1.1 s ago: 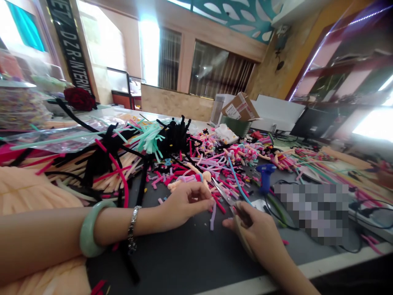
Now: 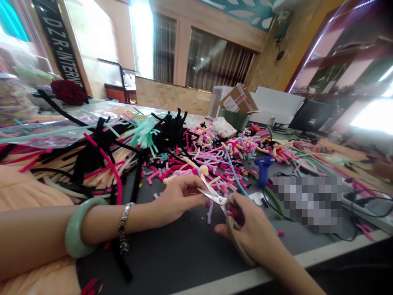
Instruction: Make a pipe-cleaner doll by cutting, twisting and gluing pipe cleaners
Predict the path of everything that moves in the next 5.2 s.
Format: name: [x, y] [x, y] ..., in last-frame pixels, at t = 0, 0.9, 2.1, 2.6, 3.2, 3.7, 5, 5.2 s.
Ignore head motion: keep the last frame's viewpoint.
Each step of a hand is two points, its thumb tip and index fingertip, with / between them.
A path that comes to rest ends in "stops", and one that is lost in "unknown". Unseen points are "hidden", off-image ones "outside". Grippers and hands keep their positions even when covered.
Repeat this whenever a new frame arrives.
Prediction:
beige-handled scissors: [225, 206] [225, 207] [249, 197] [246, 213] stops
blue hot glue gun: [263, 167] [263, 167] [263, 167] [263, 167] [261, 167] [266, 157] [254, 180] [249, 185]
pipe-cleaner doll: [192, 172] [192, 172] [192, 172] [192, 172] [192, 172] [196, 168] [197, 167] [195, 161]
left hand: [212, 199]/[211, 196] [211, 200]/[208, 194] [210, 165]/[205, 166] [204, 165]/[202, 167] [205, 225]/[203, 227] [207, 196]/[203, 195] [189, 169]/[193, 161] [189, 165]/[189, 159]
right hand: [216, 226]/[228, 210] [215, 225]/[231, 216] [248, 204]/[250, 204] [267, 182]/[274, 183] [259, 171]/[263, 171] [261, 165]/[264, 167] [246, 192]/[251, 200] unknown

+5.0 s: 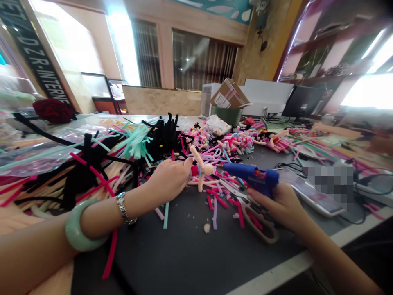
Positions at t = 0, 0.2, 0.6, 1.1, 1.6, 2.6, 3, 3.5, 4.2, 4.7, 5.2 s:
blue hot glue gun: [255, 177] [251, 183] [244, 194] [241, 193] [238, 194] [239, 195] [239, 195] [241, 193] [245, 192] stops
left hand: [187, 174]/[190, 166] [187, 170]/[186, 165] [187, 165]/[196, 160] [186, 164]/[194, 163] [189, 165]/[194, 164] [187, 165]/[196, 164] [187, 166]/[195, 165] [185, 166]/[196, 164] [185, 164]/[198, 163] stops

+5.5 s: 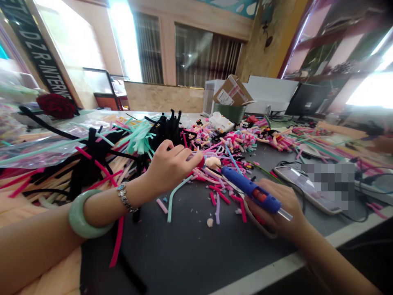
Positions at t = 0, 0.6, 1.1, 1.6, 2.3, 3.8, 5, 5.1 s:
blue hot glue gun: [252, 189] [258, 187] [282, 171] [270, 171] stops
right hand: [248, 202]/[249, 195] [251, 198]/[255, 197] [270, 184]/[262, 183] [265, 183]/[259, 191] [262, 183]/[255, 191] [262, 182]/[255, 184] [261, 182]/[257, 193] [261, 182]/[257, 193]

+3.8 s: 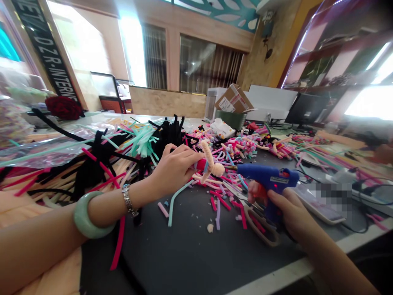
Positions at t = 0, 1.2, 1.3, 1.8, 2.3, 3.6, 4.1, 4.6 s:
blue hot glue gun: [270, 179] [269, 180] [269, 180] [269, 180] [268, 180] hidden [273, 153] hidden
right hand: [263, 189]/[256, 191] [262, 189]/[258, 200] stops

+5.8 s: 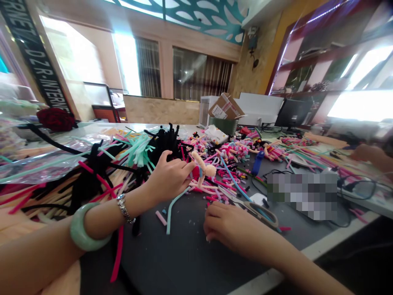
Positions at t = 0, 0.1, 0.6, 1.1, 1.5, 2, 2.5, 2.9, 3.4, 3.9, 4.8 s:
pipe-cleaner doll: [198, 173] [198, 173] [207, 186] [206, 193] stops
small peach pipe-cleaner piece: hidden hidden [224, 180] [226, 186] [223, 189] [221, 189] [221, 190] [220, 190] hidden hidden hidden
left hand: [190, 176]/[193, 167] [190, 176]/[194, 169] [196, 188]/[202, 183] [195, 195]/[200, 189] stops
right hand: [209, 233]/[211, 234] [213, 220]/[215, 224] [228, 178]/[228, 182] [229, 185]/[228, 187] [227, 188]/[228, 190] [228, 189]/[225, 192] [227, 190]/[224, 192] [227, 189]/[224, 192] [225, 189]/[222, 195] stops

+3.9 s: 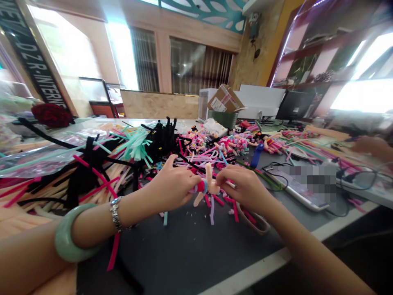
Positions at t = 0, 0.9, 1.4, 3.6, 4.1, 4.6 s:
pipe-cleaner doll: [202, 186] [202, 186] [202, 186] [201, 187] [199, 176] [198, 174]
left hand: [192, 189]/[197, 185] [192, 189]/[198, 184] [193, 191]/[196, 185] [194, 191]/[196, 188] [199, 184]/[197, 175] [205, 184]/[201, 172]

